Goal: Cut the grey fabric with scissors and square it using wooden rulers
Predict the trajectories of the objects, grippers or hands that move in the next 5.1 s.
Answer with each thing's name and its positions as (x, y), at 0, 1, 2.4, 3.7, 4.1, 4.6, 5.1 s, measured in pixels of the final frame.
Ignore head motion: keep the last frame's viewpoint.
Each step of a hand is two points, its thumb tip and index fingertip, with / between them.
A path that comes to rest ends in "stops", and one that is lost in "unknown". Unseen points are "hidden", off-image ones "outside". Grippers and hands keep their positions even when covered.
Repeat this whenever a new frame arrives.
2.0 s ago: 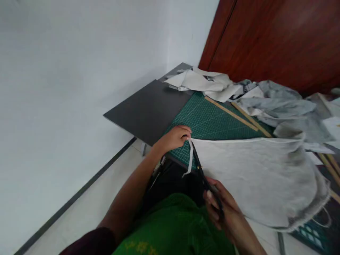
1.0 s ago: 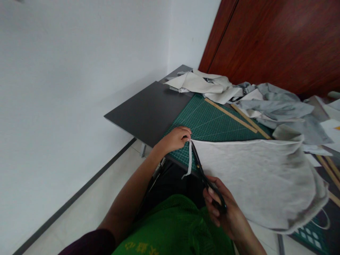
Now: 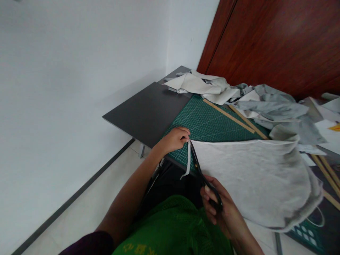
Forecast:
left hand: (187, 139)/(189, 143) (187, 139)/(189, 143) (187, 138)/(191, 142) (189, 139)/(189, 144) (189, 138)/(189, 143) (187, 141)/(198, 141) (186, 140)/(196, 142)
right hand: (205, 185)/(201, 178) (204, 189)/(201, 180) (204, 183)/(200, 177) (202, 180)/(199, 174) (207, 182)/(201, 177) (209, 191)/(203, 183) (209, 189)/(203, 182)

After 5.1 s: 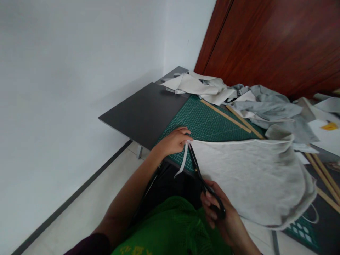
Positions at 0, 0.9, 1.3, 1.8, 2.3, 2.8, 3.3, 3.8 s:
black scissors: (202, 181) (201, 174) (202, 175) (201, 176) (202, 175) (200, 173) (223, 173) (236, 158)
light grey fabric piece: (253, 178) (252, 177) (253, 177) (252, 178) (252, 178) (251, 178) (252, 175) (251, 170)
left hand: (184, 141)/(194, 142) (185, 139)/(191, 143) (185, 139)/(192, 143) (185, 139)/(192, 143) (186, 139)/(191, 143) (184, 140)/(192, 138) (183, 140)/(188, 143) (184, 138)/(187, 141)
right hand: (207, 190)/(202, 182) (204, 182)/(201, 176) (203, 183)/(201, 177) (203, 184)/(200, 176) (205, 181)/(202, 176) (201, 179)/(198, 173) (222, 181)/(220, 170) (242, 176)/(234, 163)

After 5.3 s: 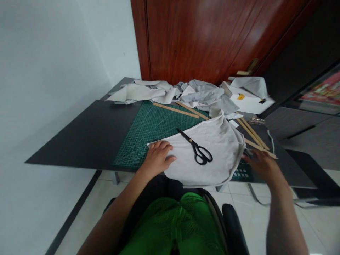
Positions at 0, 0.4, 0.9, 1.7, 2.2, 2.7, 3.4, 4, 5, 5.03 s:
black scissors: (195, 147) (195, 147) (180, 137) (183, 137) (182, 139) (182, 139) (222, 123) (248, 134) (257, 150) (256, 150)
light grey fabric piece: (205, 153) (201, 152) (193, 148) (191, 146) (188, 147) (187, 146) (174, 143) (174, 140) (167, 138) (167, 138)
long thin fabric strip: (248, 155) (261, 156) (257, 154) stops
left hand: (174, 158)/(173, 151) (167, 148)/(168, 142) (153, 137)/(155, 134) (182, 162)/(171, 142) (175, 160)/(170, 139) (169, 155)/(172, 140) (156, 147)/(157, 132) (176, 165)/(177, 159) (186, 183)/(190, 161) (186, 183)/(190, 161)
right hand: (245, 156)/(249, 154) (263, 155)/(266, 155) (185, 153)/(183, 147) (183, 149)/(184, 150) (180, 147)/(183, 140) (173, 162)/(171, 149) (217, 133)/(207, 140) (239, 141)/(236, 141) (255, 153)/(251, 153) (257, 155)/(253, 156)

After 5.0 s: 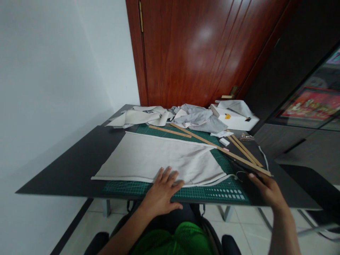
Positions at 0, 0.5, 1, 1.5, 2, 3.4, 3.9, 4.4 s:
light grey fabric piece: (162, 159) (160, 158) (160, 158) (159, 159) (160, 162) (176, 168) stops
long wooden ruler: (216, 147) (216, 147) (216, 147) (216, 147) (216, 147) hidden hidden (209, 147)
long thin fabric strip: (233, 176) (233, 176) (233, 176) (240, 174) (270, 180) stops
right hand: (249, 174)/(248, 175) (265, 183)/(267, 184) (256, 182)/(258, 182) (227, 176)/(227, 178) (276, 165)/(274, 161) unknown

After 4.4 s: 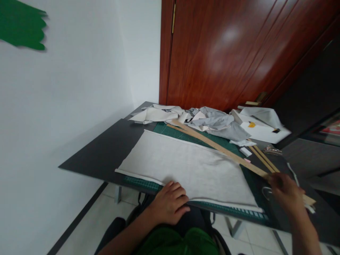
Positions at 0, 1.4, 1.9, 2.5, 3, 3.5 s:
long wooden ruler: (228, 153) (197, 178) (203, 188) (202, 195) (205, 195) (205, 197)
left hand: (188, 209)/(185, 203) (207, 212)/(197, 178) (203, 214)/(195, 182) (196, 199)/(187, 192) (181, 182)/(180, 174) (185, 187)/(181, 171)
right hand: (265, 179)/(264, 177) (238, 182)/(232, 175) (242, 204)/(235, 195) (247, 209)/(244, 202) (245, 206)/(244, 204) (247, 207)/(245, 206)

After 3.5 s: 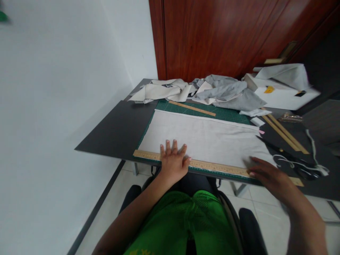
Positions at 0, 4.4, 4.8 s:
long wooden ruler: (210, 166) (195, 164) (196, 162)
left hand: (190, 159)/(185, 146) (165, 137)/(161, 129) (165, 133)/(161, 127)

